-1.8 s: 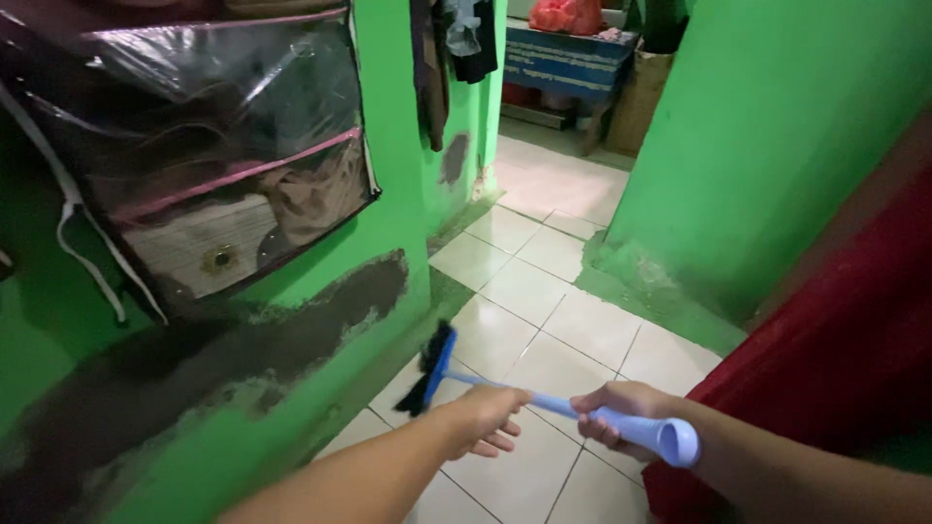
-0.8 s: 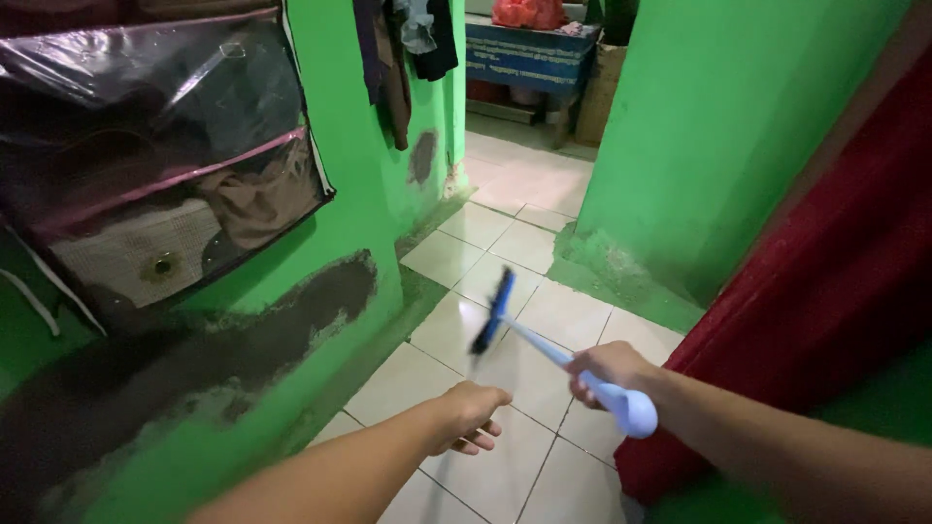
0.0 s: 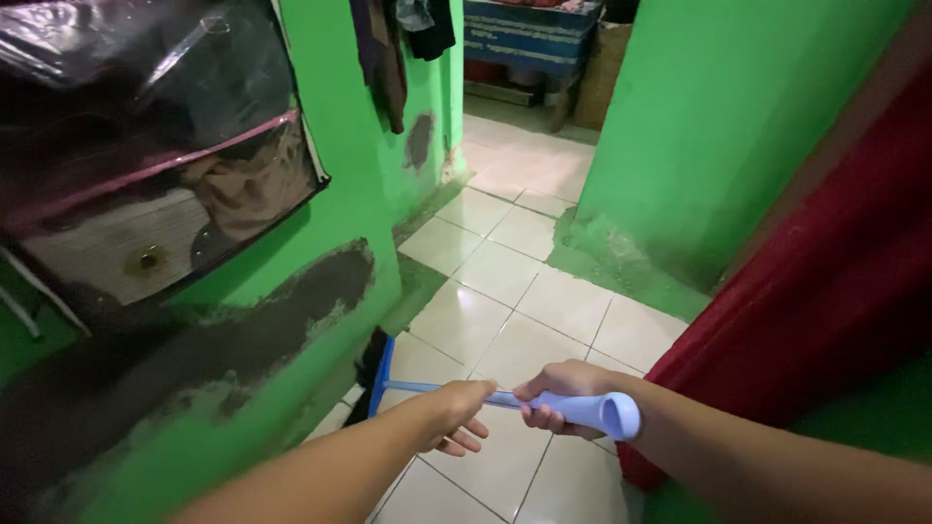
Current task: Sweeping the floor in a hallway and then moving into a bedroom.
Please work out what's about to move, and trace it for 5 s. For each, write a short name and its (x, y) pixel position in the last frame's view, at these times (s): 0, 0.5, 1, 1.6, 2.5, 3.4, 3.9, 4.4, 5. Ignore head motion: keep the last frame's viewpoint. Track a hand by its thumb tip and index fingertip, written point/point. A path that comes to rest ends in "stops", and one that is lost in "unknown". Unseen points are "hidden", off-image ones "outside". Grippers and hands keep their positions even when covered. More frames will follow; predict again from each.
blue broom with black bristles: (499, 399) (589, 365) (497, 328) (434, 366) (577, 350) (430, 297) (555, 319) (539, 270) (452, 283)
left hand: (491, 383)/(479, 410) (506, 369)/(495, 382) (452, 375)/(451, 390) (500, 355)/(500, 387) (576, 366)/(578, 383) (490, 301)/(492, 322) (532, 299)/(520, 317) (550, 268)/(540, 292) (512, 278)/(503, 298)
right hand: (521, 394)/(523, 406) (618, 364)/(619, 375) (504, 338)/(506, 345) (496, 385)/(494, 401) (574, 377)/(593, 391) (482, 323)/(477, 335) (574, 334)/(575, 336) (560, 290)/(556, 290) (492, 307)/(491, 313)

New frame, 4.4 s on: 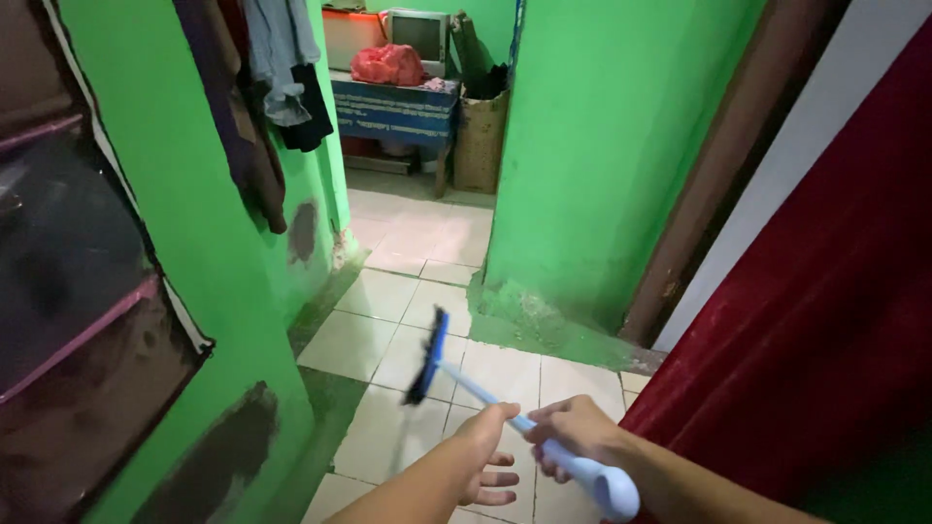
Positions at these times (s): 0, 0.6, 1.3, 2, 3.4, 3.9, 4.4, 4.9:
blue broom with black bristles: (498, 408) (395, 449) (515, 397) (446, 395) (444, 345) (403, 363) (495, 369) (620, 447)
left hand: (514, 410)/(504, 430) (468, 422)/(465, 453) (573, 382)/(580, 412) (507, 381)/(506, 399) (478, 351)/(489, 369) (446, 367)/(460, 386) (539, 395)/(551, 419) (617, 467)/(635, 506)
right hand: (531, 431)/(523, 426) (452, 462)/(453, 473) (556, 404)/(562, 415) (495, 402)/(492, 419) (465, 362)/(469, 382) (441, 369)/(448, 392) (516, 394)/(525, 415) (596, 490)/(616, 501)

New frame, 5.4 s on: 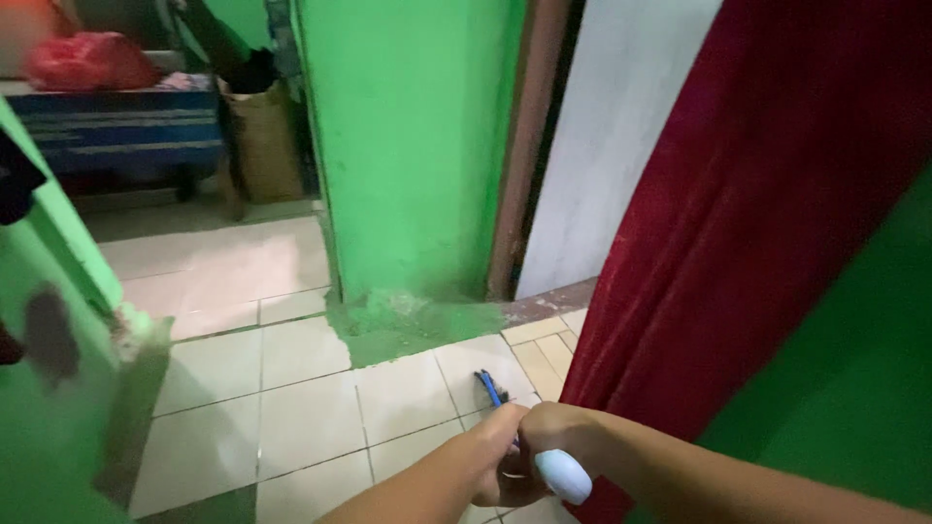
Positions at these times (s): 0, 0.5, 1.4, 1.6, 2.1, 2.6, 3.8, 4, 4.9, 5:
blue broom with black bristles: (507, 413) (407, 403) (506, 384) (535, 376) (474, 378) (366, 393) (552, 353) (541, 353) (324, 376) (326, 366)
left hand: (537, 418)/(549, 456) (459, 386)/(462, 408) (538, 407)/(548, 421) (565, 394)/(577, 409) (498, 362)/(511, 404) (406, 338)/(421, 378) (574, 344)/(586, 376) (557, 340)/(568, 366) (373, 326)/(369, 365) (375, 322)/(359, 368)
right hand: (529, 444)/(521, 457) (460, 418)/(453, 427) (526, 413)/(527, 431) (548, 402)/(546, 421) (485, 411)/(485, 419) (411, 398)/(414, 406) (540, 377)/(544, 382) (533, 388)/(539, 393) (373, 392)/(371, 394) (374, 384)/(372, 385)

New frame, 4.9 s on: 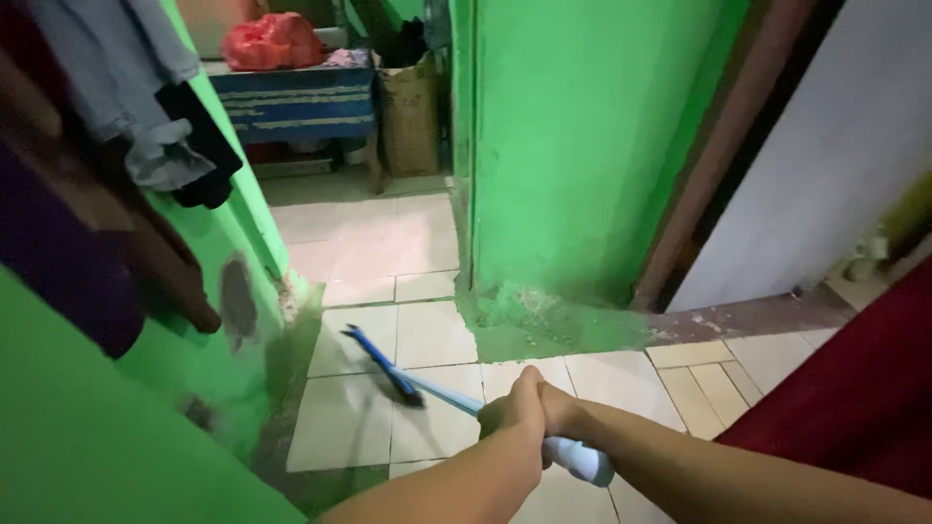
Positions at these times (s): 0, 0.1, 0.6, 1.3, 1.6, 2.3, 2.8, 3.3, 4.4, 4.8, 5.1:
blue broom with black bristles: (469, 406) (473, 397) (624, 392) (766, 404) (724, 373) (567, 355) (537, 370) (616, 314) (779, 227) (815, 228) (841, 222)
left hand: (540, 371)/(527, 413) (543, 367)/(517, 416) (694, 388)/(687, 422) (825, 408)/(801, 453) (779, 372)/(770, 415) (616, 323)/(627, 366) (604, 324)/(610, 375) (593, 299)/(614, 317) (793, 228)/(785, 230) (851, 221)/(843, 225) (881, 213)/(875, 217)
right hand: (514, 425)/(510, 425) (517, 419)/(513, 418) (642, 448)/(643, 438) (754, 426)/(742, 423) (716, 397)/(715, 404) (600, 376)/(600, 385) (593, 376)/(592, 382) (634, 308)/(615, 311) (829, 136)/(810, 140) (906, 131)/(887, 126) outside

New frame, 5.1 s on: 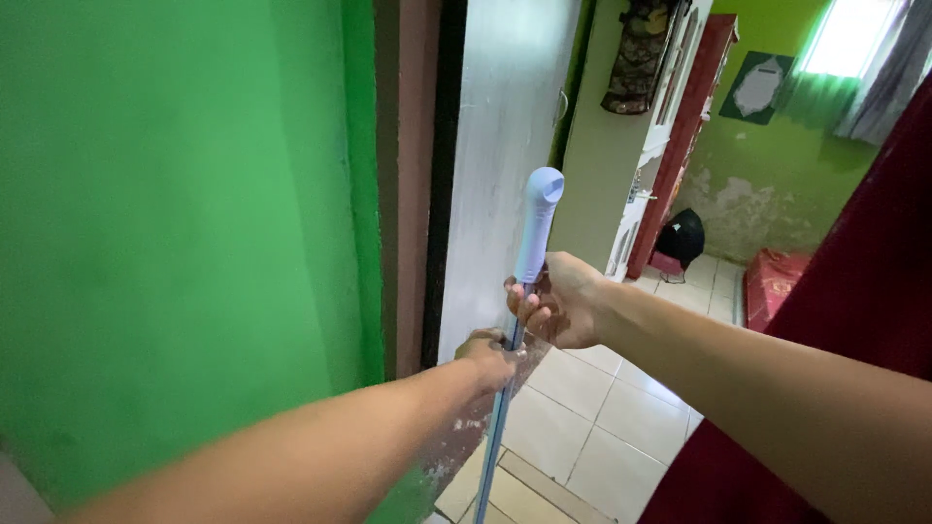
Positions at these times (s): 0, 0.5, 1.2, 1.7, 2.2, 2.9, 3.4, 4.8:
blue broom with black bristles: (502, 396) (499, 330) (540, 275) (589, 252) (618, 231) (636, 225) (668, 222) (719, 209)
left hand: (523, 355)/(519, 353) (516, 289)/(505, 287) (564, 242)/(561, 240) (616, 217)/(615, 217) (639, 203)/(639, 200) (657, 211)/(665, 208) (680, 203)/(686, 208) (739, 179)/(729, 212)
right hand: (527, 274)/(515, 283) (523, 210)/(510, 223) (582, 192)/(554, 208) (630, 209)/(608, 236) (658, 206)/(635, 213) (666, 186)/(649, 200) (687, 183)/(671, 201) (734, 176)/(723, 193)

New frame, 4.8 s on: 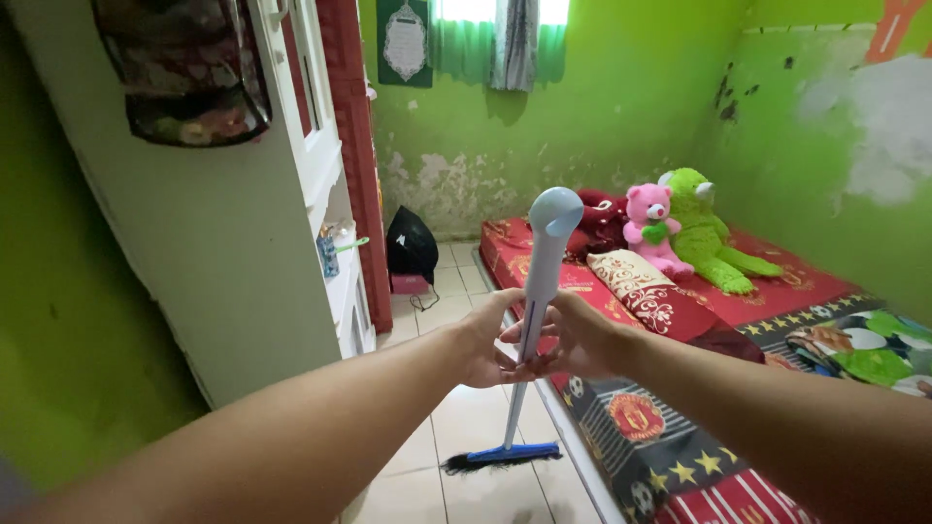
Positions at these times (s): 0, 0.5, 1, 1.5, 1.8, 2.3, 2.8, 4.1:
blue broom with black bristles: (526, 361) (474, 312) (485, 277) (514, 240) (525, 228) (527, 204) (519, 186) (506, 136)
left hand: (531, 287)/(534, 343) (479, 254)/(477, 289) (489, 228)/(491, 263) (516, 196)/(513, 232) (527, 183)/(526, 222) (536, 169)/(539, 202) (533, 149)/(532, 180) (512, 113)/(509, 131)
right hand: (527, 293)/(513, 319) (479, 258)/(473, 275) (489, 229)/(483, 247) (518, 190)/(508, 215) (531, 182)/(523, 207) (537, 157)/(522, 182) (537, 144)/(521, 166) (515, 101)/(503, 122)

